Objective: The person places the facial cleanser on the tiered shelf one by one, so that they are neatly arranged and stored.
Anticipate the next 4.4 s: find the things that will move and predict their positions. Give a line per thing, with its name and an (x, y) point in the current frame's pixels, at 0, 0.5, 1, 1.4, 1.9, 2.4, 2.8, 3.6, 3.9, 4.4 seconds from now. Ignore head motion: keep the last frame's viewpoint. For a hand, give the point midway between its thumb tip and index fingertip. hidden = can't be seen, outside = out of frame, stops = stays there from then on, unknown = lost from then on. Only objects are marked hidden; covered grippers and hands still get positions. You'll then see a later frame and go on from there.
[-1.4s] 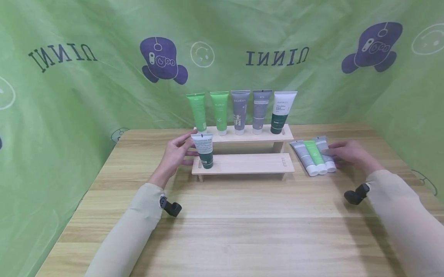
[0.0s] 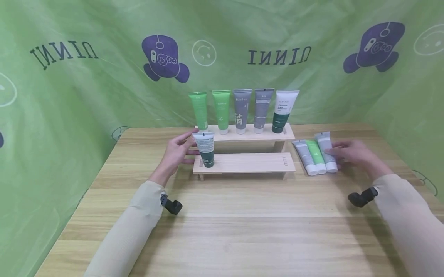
gray cleanser tube with white cap: (327, 152) (323, 151) (307, 149) (287, 150) (258, 150) (238, 148) (231, 148) (228, 147) stops
right hand: (331, 149) (325, 148) (310, 148) (290, 149) (261, 149) (240, 149) (234, 148) (230, 147) stops

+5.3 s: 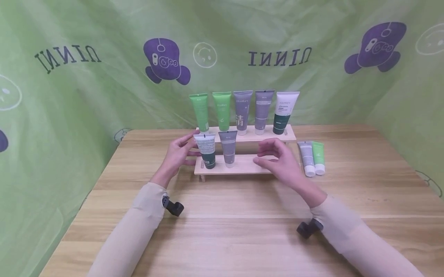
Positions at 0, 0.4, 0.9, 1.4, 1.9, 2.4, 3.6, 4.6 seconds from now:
right hand: (258, 153) (292, 149) (318, 148) (326, 148) (325, 152) (320, 153) (320, 154) (318, 148)

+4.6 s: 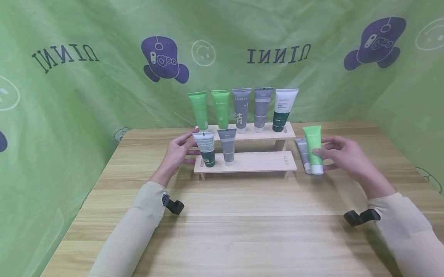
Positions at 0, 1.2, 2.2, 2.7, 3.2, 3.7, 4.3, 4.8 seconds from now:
green cleanser tube with white cap: (315, 150) (266, 148) (252, 146) stops
right hand: (317, 145) (268, 148) (254, 146) (253, 146) (253, 148) (266, 151) (292, 155) (313, 153)

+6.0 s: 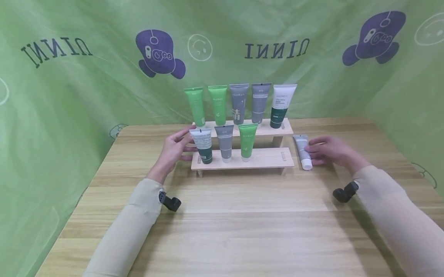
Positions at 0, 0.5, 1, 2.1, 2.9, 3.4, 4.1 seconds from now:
gray cleanser tube with white cap: (304, 152) (301, 151) (301, 151) (305, 148) (285, 143) (273, 144) (266, 142)
right hand: (309, 147) (305, 147) (304, 147) (309, 144) (289, 142) (278, 141) (271, 141)

